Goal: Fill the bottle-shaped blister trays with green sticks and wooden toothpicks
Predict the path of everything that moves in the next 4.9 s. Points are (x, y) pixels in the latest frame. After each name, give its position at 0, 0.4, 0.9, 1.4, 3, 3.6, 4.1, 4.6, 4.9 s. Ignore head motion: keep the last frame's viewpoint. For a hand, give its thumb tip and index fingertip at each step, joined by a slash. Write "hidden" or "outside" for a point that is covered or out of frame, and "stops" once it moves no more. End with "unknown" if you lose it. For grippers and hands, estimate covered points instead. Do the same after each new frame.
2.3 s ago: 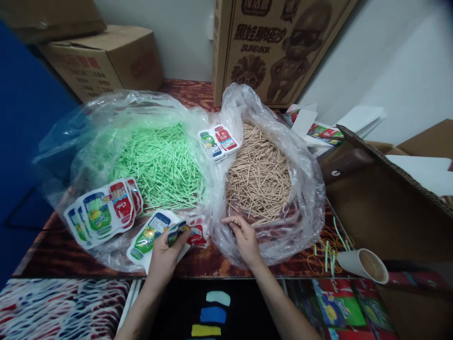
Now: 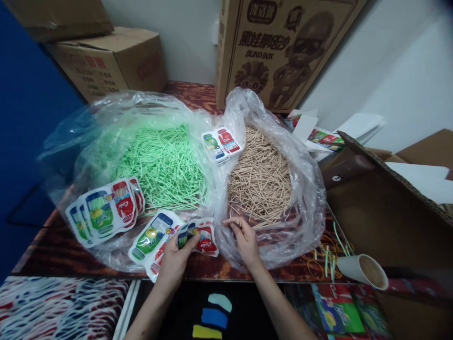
green and red bottle-shaped pouch: (197, 237) (195, 236) (200, 240) (197, 240) (195, 242) (180, 258) (168, 282) (148, 320) (186, 237)
bunch of brown sticks: (236, 226) (267, 209) (273, 184) (260, 173) (228, 205) (228, 219) (225, 220) stops
left hand: (200, 234)/(198, 233) (198, 237)/(196, 235) (202, 239)/(200, 237) (199, 239)/(198, 235) (199, 239)/(199, 237) (178, 257)/(178, 257) unknown
right hand: (232, 223)/(227, 224) (264, 206)/(261, 207) (268, 184)/(269, 190) (254, 173)/(253, 176) (223, 203)/(218, 202) (220, 218)/(214, 218) (218, 220)/(211, 219) stops

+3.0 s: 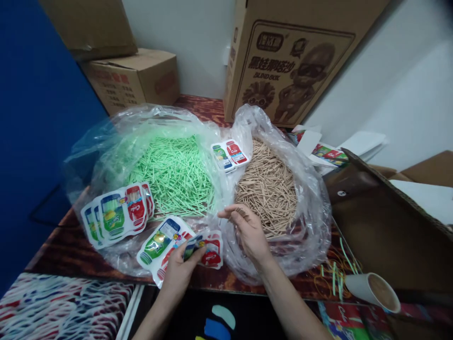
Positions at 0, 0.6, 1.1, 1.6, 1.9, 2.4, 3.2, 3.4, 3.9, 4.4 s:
green and red bottle-shaped pouch: (202, 248) (190, 263) (180, 284) (164, 318) (195, 243) (202, 246) (203, 247) (204, 246) (195, 238) (187, 237)
bunch of brown sticks: (237, 212) (236, 227) (233, 228) (233, 229) (233, 230) (233, 221) (222, 220) (221, 222) hidden hidden
left hand: (207, 246)/(206, 243) (189, 261)/(187, 261) unknown
right hand: (232, 210)/(227, 209) (228, 225)/(222, 225) (226, 227)/(219, 226) (224, 228)/(217, 227) (224, 228)/(218, 228) (225, 220)/(218, 221) (221, 211)/(218, 215) (216, 216)/(212, 222) (212, 226)/(204, 222) (201, 225)/(193, 226)

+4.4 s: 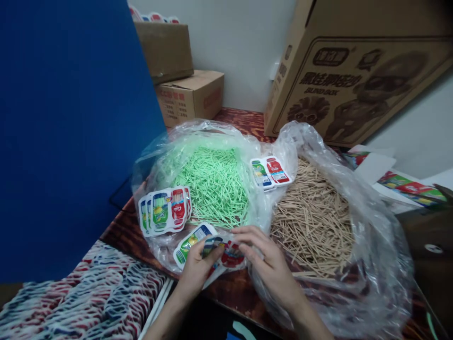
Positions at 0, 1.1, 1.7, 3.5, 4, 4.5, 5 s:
green and red bottle-shaped pouch: (224, 250) (165, 213) hidden hidden hidden hidden hidden
stack of filled bottle-shaped pouches: (165, 210) (165, 218) (149, 216) (156, 216) (102, 262) outside outside
left hand: (224, 245)/(225, 245) (156, 208)/(140, 203) (149, 231)/(136, 212) (157, 224)/(138, 191) (109, 274)/(105, 257) outside outside

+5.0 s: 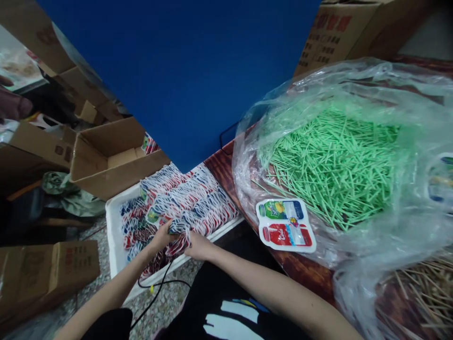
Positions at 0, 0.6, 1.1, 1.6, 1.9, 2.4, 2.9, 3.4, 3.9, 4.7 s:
green and red bottle-shaped pouch: (285, 225) (285, 225) (285, 225) (285, 225) (287, 228) (299, 226) (293, 227) (300, 229) (300, 244) (296, 249)
left hand: (179, 236)/(181, 225) (170, 238)/(164, 233) unknown
right hand: (185, 254)/(183, 243) (197, 249)/(191, 244) (215, 247)/(211, 238) (322, 280)/(299, 264) (335, 280)/(318, 270) (344, 223)/(340, 209) (320, 213)/(314, 222) (324, 219)/(320, 226) (329, 207)/(321, 215) (326, 195)/(323, 195)

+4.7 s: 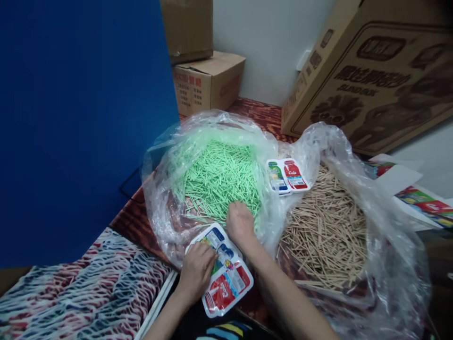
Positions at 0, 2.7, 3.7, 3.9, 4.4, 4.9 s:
green and red bottle-shaped pouch: (222, 276) hidden (238, 277) (237, 274) (234, 284) (234, 284)
right hand: (228, 211)/(227, 211) (257, 207)/(251, 194) (231, 221)/(228, 211) (232, 224)/(230, 215) (243, 200)/(239, 204) (245, 212)/(243, 213)

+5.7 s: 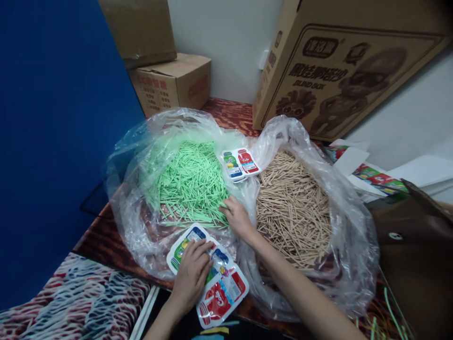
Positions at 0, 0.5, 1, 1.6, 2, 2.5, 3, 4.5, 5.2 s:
green and red bottle-shaped pouch: (216, 285) (217, 283) (217, 284) (215, 278) (193, 267) (181, 256) (177, 250) (178, 242) (177, 245)
bunch of green sticks: (225, 206) (235, 212) (233, 216) (231, 221) (236, 231) (229, 216) (227, 243) (233, 237) (225, 221)
left hand: (210, 261)/(213, 264) (209, 261)/(213, 263) (209, 261)/(214, 260) (209, 264)/(213, 259) (181, 248)/(184, 246) (174, 239)/(174, 241) (171, 236)/(171, 236) (172, 229)/(172, 231) (170, 231)/(170, 232)
right hand: (222, 208)/(222, 214) (230, 210)/(229, 210) (217, 223)/(215, 225) (225, 215)/(226, 216) (228, 231)/(226, 231) (224, 217)/(221, 216) (220, 245)/(218, 248) (226, 237)/(224, 240) (218, 222)/(214, 225)

